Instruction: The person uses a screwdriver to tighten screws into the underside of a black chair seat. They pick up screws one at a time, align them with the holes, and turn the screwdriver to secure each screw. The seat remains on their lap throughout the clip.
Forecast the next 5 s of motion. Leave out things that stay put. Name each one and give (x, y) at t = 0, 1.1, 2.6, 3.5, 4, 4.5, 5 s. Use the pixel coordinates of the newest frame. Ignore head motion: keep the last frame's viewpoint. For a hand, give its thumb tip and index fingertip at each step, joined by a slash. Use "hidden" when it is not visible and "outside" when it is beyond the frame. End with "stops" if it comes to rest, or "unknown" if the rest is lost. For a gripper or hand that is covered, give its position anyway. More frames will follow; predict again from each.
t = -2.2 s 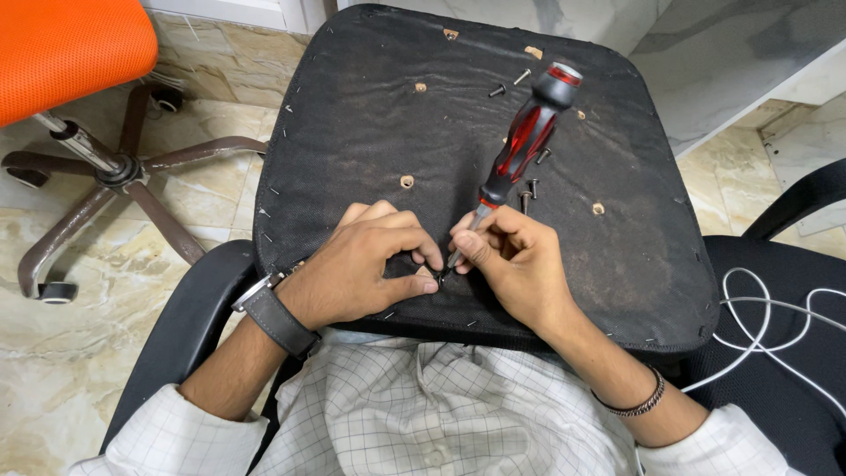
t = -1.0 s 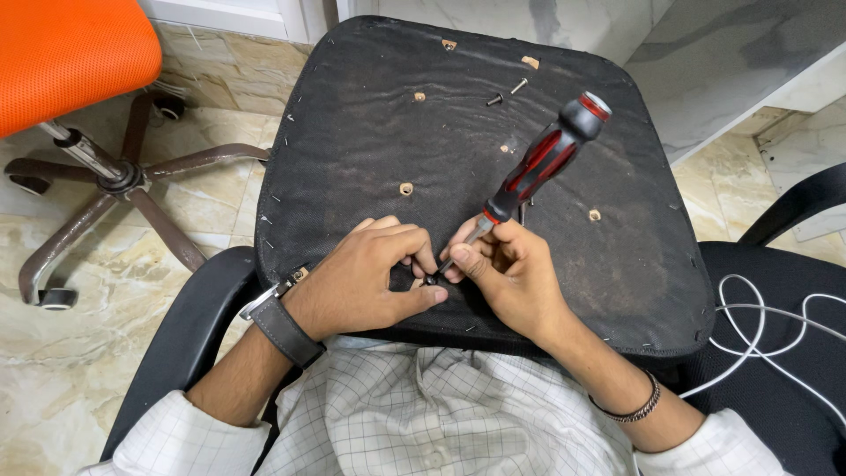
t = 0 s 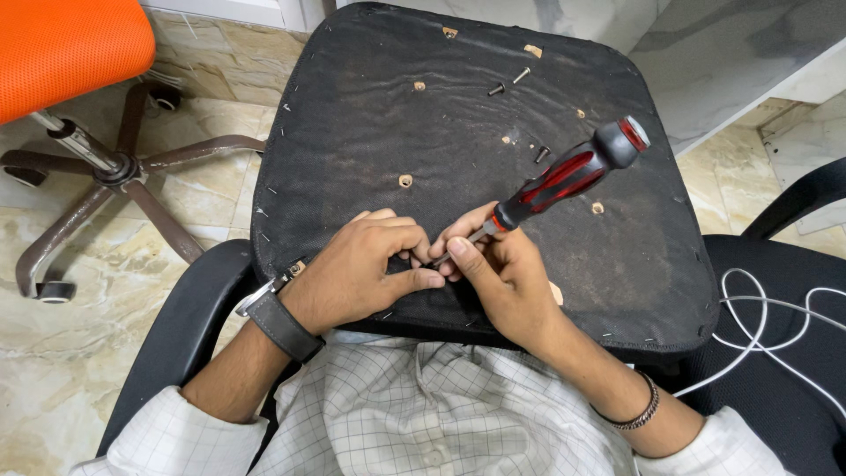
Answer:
red and black screwdriver: (539, 194) (531, 177) (533, 183) (530, 196) (462, 159) (467, 163) (507, 198)
right hand: (460, 245)/(452, 242) (468, 231)/(449, 234) (469, 237)/(448, 239) (452, 250)/(437, 258) (438, 237)/(430, 240) (433, 245)/(438, 241) (438, 253)/(435, 258)

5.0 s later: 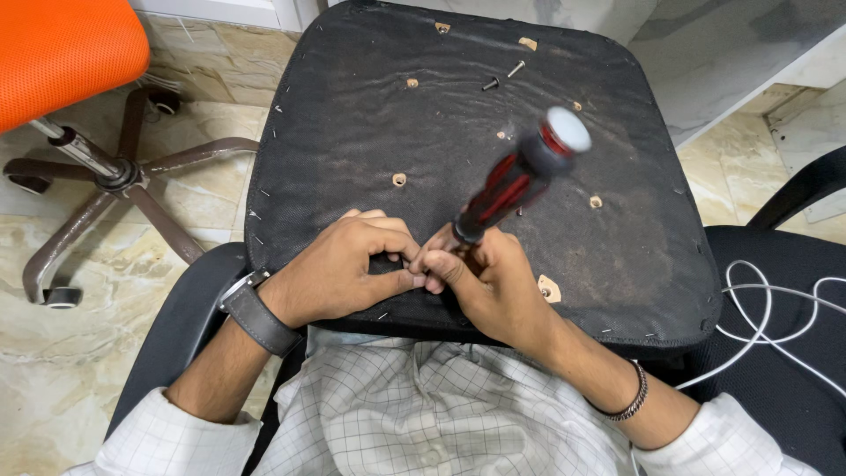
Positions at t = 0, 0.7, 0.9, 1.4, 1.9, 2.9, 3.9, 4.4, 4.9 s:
red and black screwdriver: (498, 196) (492, 174) (473, 160) (486, 169) (484, 173) (497, 178) (479, 164) (468, 160) (483, 169)
right hand: (430, 252)/(428, 257) (429, 248)/(430, 243) (445, 237)/(425, 235) (440, 241)/(431, 231) (433, 245)/(431, 232) (438, 240)/(434, 235) (438, 236)/(428, 237) (443, 232)/(424, 236) (441, 239)/(425, 234)

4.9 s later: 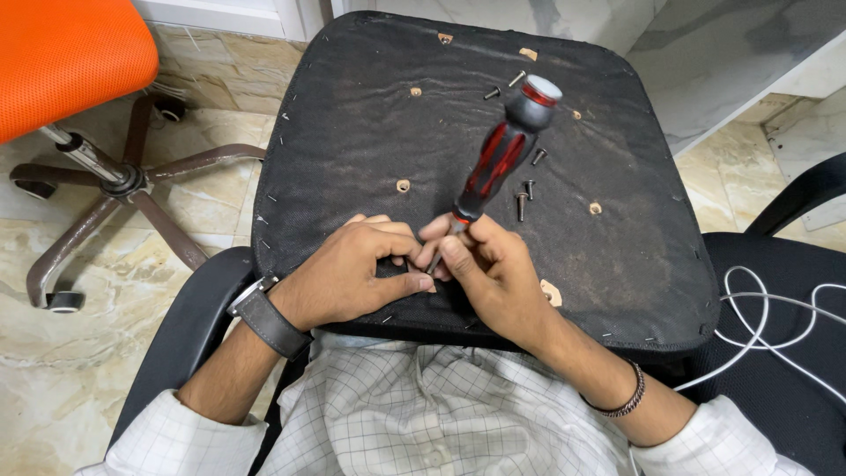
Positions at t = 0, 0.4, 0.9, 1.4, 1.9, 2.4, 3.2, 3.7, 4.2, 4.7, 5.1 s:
red and black screwdriver: (488, 176) (499, 177) (501, 178) (504, 182) (487, 173) (481, 170) (495, 174) (487, 174) (488, 174) (483, 175) (488, 182)

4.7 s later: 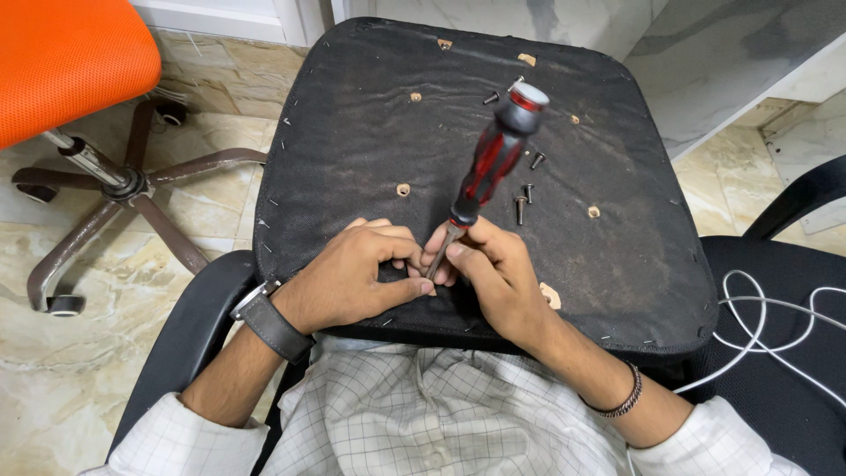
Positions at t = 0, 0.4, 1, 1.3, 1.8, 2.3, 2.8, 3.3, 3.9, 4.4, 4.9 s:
red and black screwdriver: (482, 178) (488, 185) (485, 182) (487, 183) (489, 186) (481, 188) (488, 191) (484, 186) (494, 192) (478, 181) (488, 186)
right hand: (453, 245)/(432, 248) (436, 248)/(437, 242) (434, 250)/(441, 242) (436, 249)/(432, 240) (431, 249)/(440, 241) (433, 252)/(439, 245) (452, 245)/(435, 249) (439, 249)/(439, 244) (440, 249)/(438, 243) (454, 245)/(431, 236) (446, 247)/(430, 243)

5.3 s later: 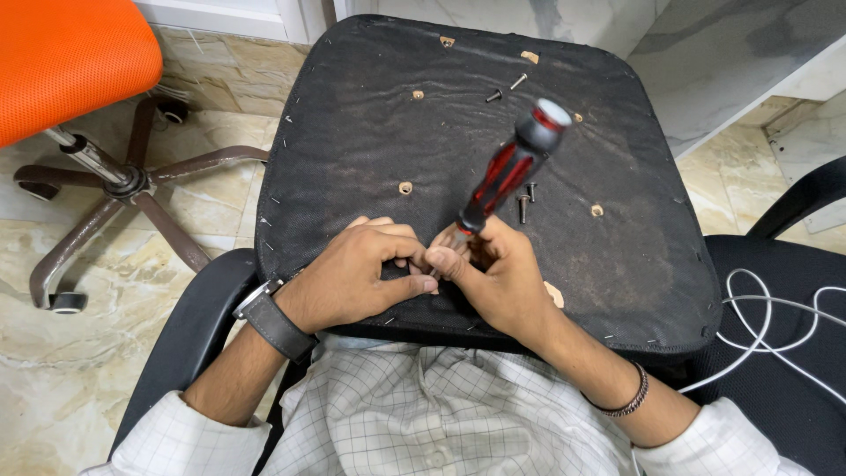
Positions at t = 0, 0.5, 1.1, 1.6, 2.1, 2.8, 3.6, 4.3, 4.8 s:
red and black screwdriver: (496, 186) (484, 183) (486, 183) (490, 190) (498, 203) (478, 197) (483, 191) (491, 193) (499, 190)
right hand: (434, 254)/(435, 248) (436, 249)/(436, 243) (436, 248)/(440, 250) (434, 252)/(437, 248) (434, 256)/(442, 263) (431, 264)/(432, 264) (441, 256)/(423, 255) (440, 252)/(434, 261) (459, 245)/(431, 256)

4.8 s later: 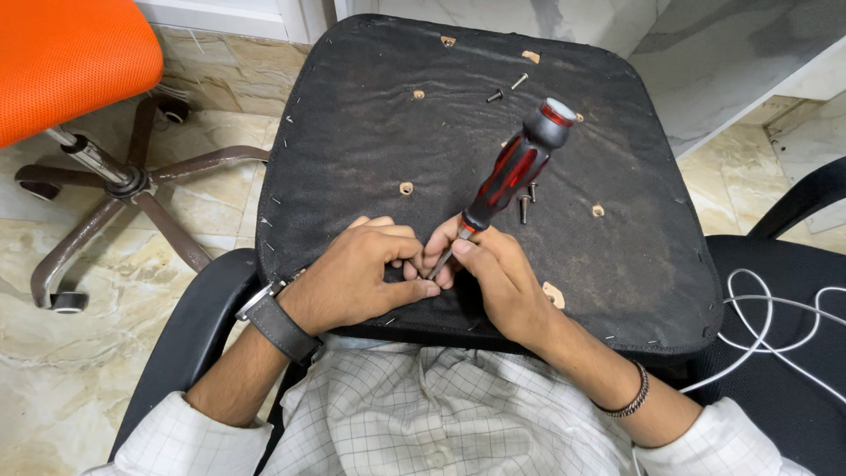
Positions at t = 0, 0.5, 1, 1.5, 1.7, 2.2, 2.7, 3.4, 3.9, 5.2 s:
red and black screwdriver: (500, 188) (499, 185) (487, 190) (479, 186) (496, 188) (425, 207) (484, 161) (514, 193) (510, 187) (502, 202)
right hand: (460, 243)/(432, 254) (464, 242)/(432, 259) (446, 249)/(426, 263) (443, 249)/(431, 264) (446, 244)/(426, 261) (441, 254)/(438, 276) (466, 222)/(467, 230) (457, 230)/(440, 255) (457, 234)/(442, 253) (441, 251)/(445, 271)

